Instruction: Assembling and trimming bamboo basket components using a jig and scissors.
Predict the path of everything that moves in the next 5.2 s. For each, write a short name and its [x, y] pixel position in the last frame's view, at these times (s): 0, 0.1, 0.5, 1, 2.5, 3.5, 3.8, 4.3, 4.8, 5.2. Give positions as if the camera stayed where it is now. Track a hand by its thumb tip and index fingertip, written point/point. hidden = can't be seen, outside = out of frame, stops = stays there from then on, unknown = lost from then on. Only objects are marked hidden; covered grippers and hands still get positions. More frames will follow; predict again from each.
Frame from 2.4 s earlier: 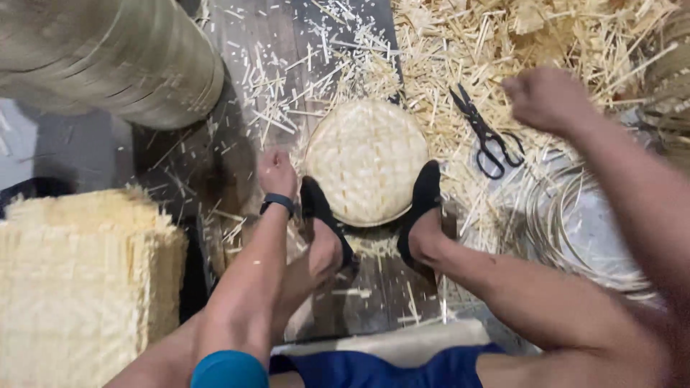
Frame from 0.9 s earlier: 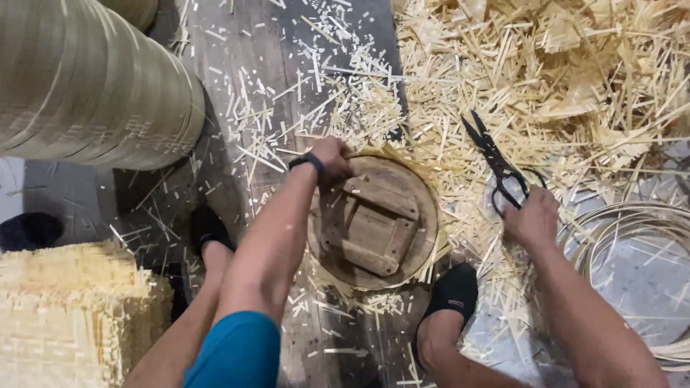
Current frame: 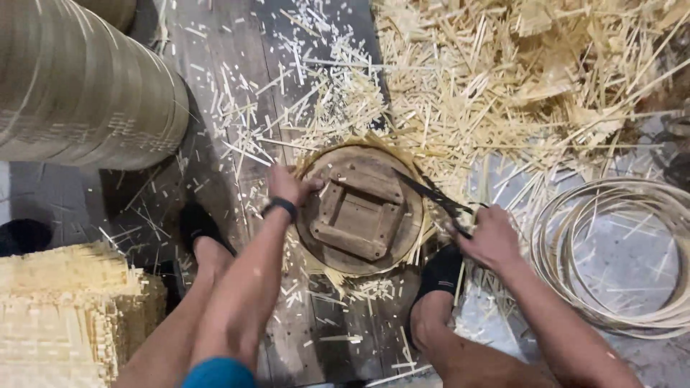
black scissors: [446, 204] [435, 197] [422, 177] [416, 174] [407, 171] [429, 180] [397, 170] [427, 189] [446, 183] [412, 183]
round wooden jig: [359, 211] [362, 213] [360, 215] [359, 216] [354, 223] [347, 223] [345, 222] [343, 227] [348, 225] [349, 224]
round woven bamboo tray: [359, 211] [362, 213] [360, 215] [359, 216] [354, 224] [347, 224] [346, 222] [343, 227] [348, 225] [349, 224]
left hand: [322, 183]/[293, 170] [324, 189]/[278, 174] [392, 183]/[328, 191] [402, 205]/[342, 179] [376, 265]/[386, 209] [378, 257]/[359, 211] [376, 259]/[357, 210] [370, 248]/[356, 219] [382, 201]/[320, 193] [391, 230]/[348, 185]
right hand: [447, 228]/[479, 225] [439, 221]/[473, 219] [442, 195]/[467, 185] [434, 196]/[462, 184] [427, 187]/[451, 178] [450, 201]/[472, 188] [415, 176]/[441, 183] [443, 218]/[468, 208] [457, 210]/[472, 213] [439, 200]/[458, 199]

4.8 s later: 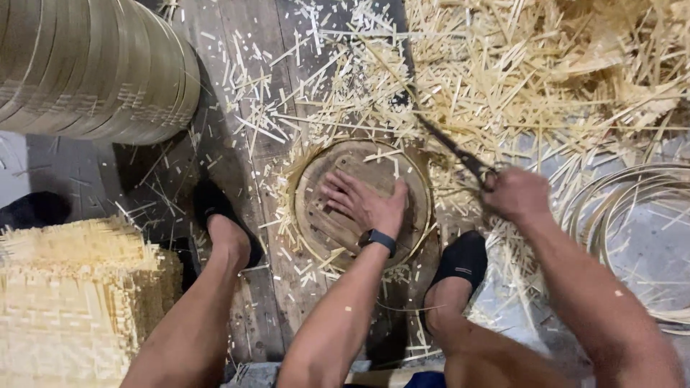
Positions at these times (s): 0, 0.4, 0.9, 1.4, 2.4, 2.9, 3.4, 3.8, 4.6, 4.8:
black scissors: [470, 162] [433, 161] [423, 153] [413, 150] [419, 148] [418, 142] [440, 151] [434, 150] [464, 145] [439, 157]
round wooden jig: [362, 205] [364, 204] [360, 204] [357, 203] [368, 198] [372, 196] [370, 199] [375, 203] stops
round woven bamboo tray: [362, 205] [364, 204] [360, 204] [357, 203] [368, 198] [372, 196] [370, 199] [375, 203] stops
left hand: [399, 180]/[333, 170] [409, 211]/[363, 163] [395, 234]/[377, 169] [387, 251]/[388, 181] [417, 194]/[368, 173] [420, 222]/[383, 179] [404, 249]/[389, 195] [392, 264]/[394, 205] [390, 263]/[396, 210] [377, 269]/[398, 218]
right hand: [481, 191]/[498, 196] [462, 180]/[483, 179] [457, 159]/[473, 168] [440, 160]/[466, 161] [449, 172]/[474, 153] [443, 166]/[471, 145] [474, 164]/[492, 162] [461, 165]/[486, 164] [481, 179]/[505, 184] [467, 180]/[491, 169]

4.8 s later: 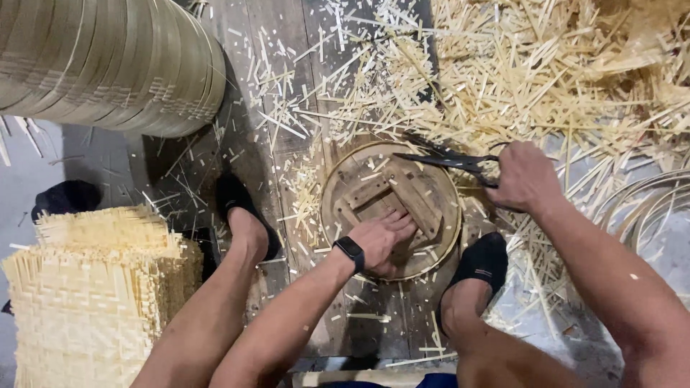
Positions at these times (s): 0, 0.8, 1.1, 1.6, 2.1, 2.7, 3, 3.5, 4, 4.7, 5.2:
black scissors: [458, 161] [451, 154] [453, 152] [472, 116] [538, 151] stops
round wooden jig: [390, 209] [389, 214] [389, 214] [384, 214] [388, 225] [387, 223] [381, 231] [385, 210] [386, 191] [461, 235] [429, 221]
round woven bamboo tray: [390, 209] [389, 215] [389, 214] [387, 214] [387, 224] [386, 222] [382, 229] [387, 206] [387, 187] [357, 132] [348, 168]
left hand: [389, 273]/[413, 222] [378, 255]/[402, 243] [375, 265]/[403, 242] [385, 274]/[405, 240] [413, 152]/[395, 158] [332, 180]/[326, 177] [329, 185]/[323, 184] [325, 223]/[323, 226] [364, 246]/[360, 240] [300, 162]/[290, 145] [271, 124]/[270, 129]
right hand: [486, 185]/[513, 175] [489, 169]/[505, 159] [485, 164]/[501, 154] [490, 147]/[515, 151] [445, 212]/[455, 210] [450, 228]/[455, 229] [446, 232]/[452, 230] [454, 217]/[459, 211] [449, 216]/[454, 217] [509, 206]/[476, 185] [460, 221]/[438, 213]

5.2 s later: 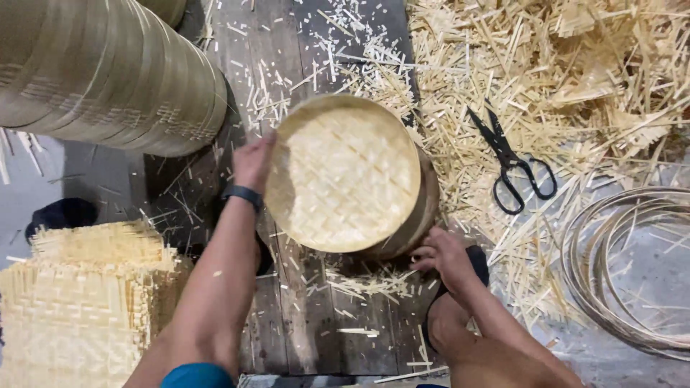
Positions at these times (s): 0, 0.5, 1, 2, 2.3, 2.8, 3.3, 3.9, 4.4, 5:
round wooden jig: [415, 216] [391, 205] [368, 195] [368, 195] [368, 195] [368, 195] hidden hidden hidden hidden
round woven bamboo tray: [342, 174] [360, 168] outside outside outside outside hidden hidden hidden hidden
square woven bamboo mat: [70, 329] [70, 329] [70, 329] [55, 350] [61, 345] [216, 220] [391, 190] [394, 184] stops
left hand: [272, 135]/[270, 140] [393, 242]/[403, 214] outside [162, 319]/[85, 309] [120, 312]/[107, 316] [271, 248]/[269, 247] [335, 199]/[311, 191] [346, 203]/[342, 205] [329, 202]/[318, 193] [338, 195]/[320, 186]
right hand: [443, 223]/[423, 218] [430, 244]/[434, 243] [443, 249]/[447, 249] [441, 247]/[445, 244] [441, 241]/[447, 243] [446, 225]/[447, 223] [455, 199]/[461, 199] [388, 226]/[390, 192] [386, 227]/[386, 194] [634, 302]/[639, 302]

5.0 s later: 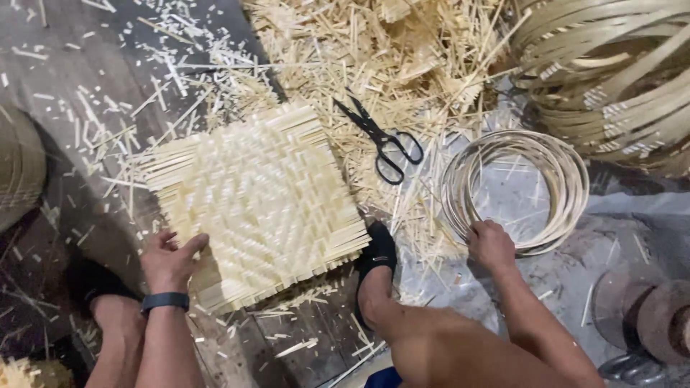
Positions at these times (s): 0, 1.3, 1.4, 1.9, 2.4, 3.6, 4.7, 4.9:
square woven bamboo mat: [257, 207] [261, 205] [247, 219] stops
thin bamboo hoop: [517, 194] [587, 158] [609, 120] [267, 197] [294, 220] [218, 162] [189, 142] [218, 173]
left hand: [203, 236]/[177, 233] [208, 236]/[153, 227] [199, 218]/[113, 194] [121, 149]/[163, 158] [160, 185]/[185, 213] [74, 199]/[108, 197] [74, 215]/[104, 217] [116, 231]/[127, 213]
right hand: [470, 233]/[473, 230] [558, 232]/[547, 225] [543, 239]/[517, 223] [259, 181]/[257, 61] [204, 147]/[267, 141] [333, 114]/[313, 111] [310, 160]/[308, 127] [305, 150]/[309, 141]

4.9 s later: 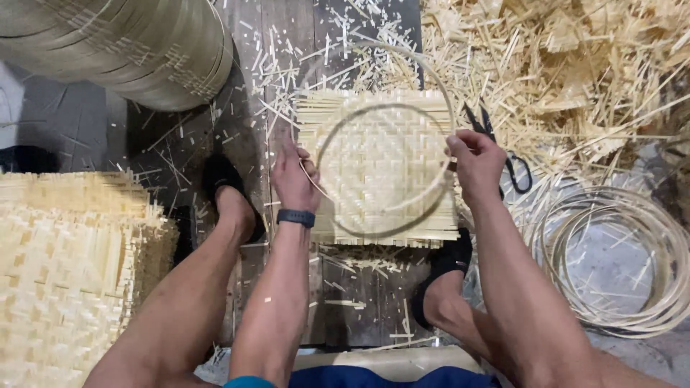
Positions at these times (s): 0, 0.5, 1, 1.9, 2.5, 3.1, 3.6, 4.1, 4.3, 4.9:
round wooden jig: hidden hidden hidden hidden hidden hidden hidden [370, 156] [363, 174] [354, 164]
square woven bamboo mat: [377, 167] [377, 167] [377, 167] [397, 169] [388, 181] [387, 182] [380, 155] [372, 151] [366, 168] [358, 164]
thin bamboo hoop: [374, 129] [377, 165] [377, 171] [396, 181] [387, 193] [384, 189] [377, 161] [370, 156] [363, 174] [354, 164]
left hand: [288, 142]/[296, 133] [314, 175]/[305, 164] [311, 173]/[308, 165] [389, 113]/[385, 106] [379, 117]/[370, 133] [377, 111]/[369, 118] [295, 121]/[304, 142] [321, 145]/[315, 147] [318, 160]/[300, 162] [312, 176]/[295, 183]
right hand: [451, 139]/[455, 134] [440, 161]/[449, 154] [441, 167]/[446, 164] [351, 243]/[357, 203] [396, 116]/[391, 124] [350, 257]/[349, 222] [468, 128]/[445, 153] [423, 140]/[426, 140] [412, 155]/[417, 164] [569, 171]/[573, 175]

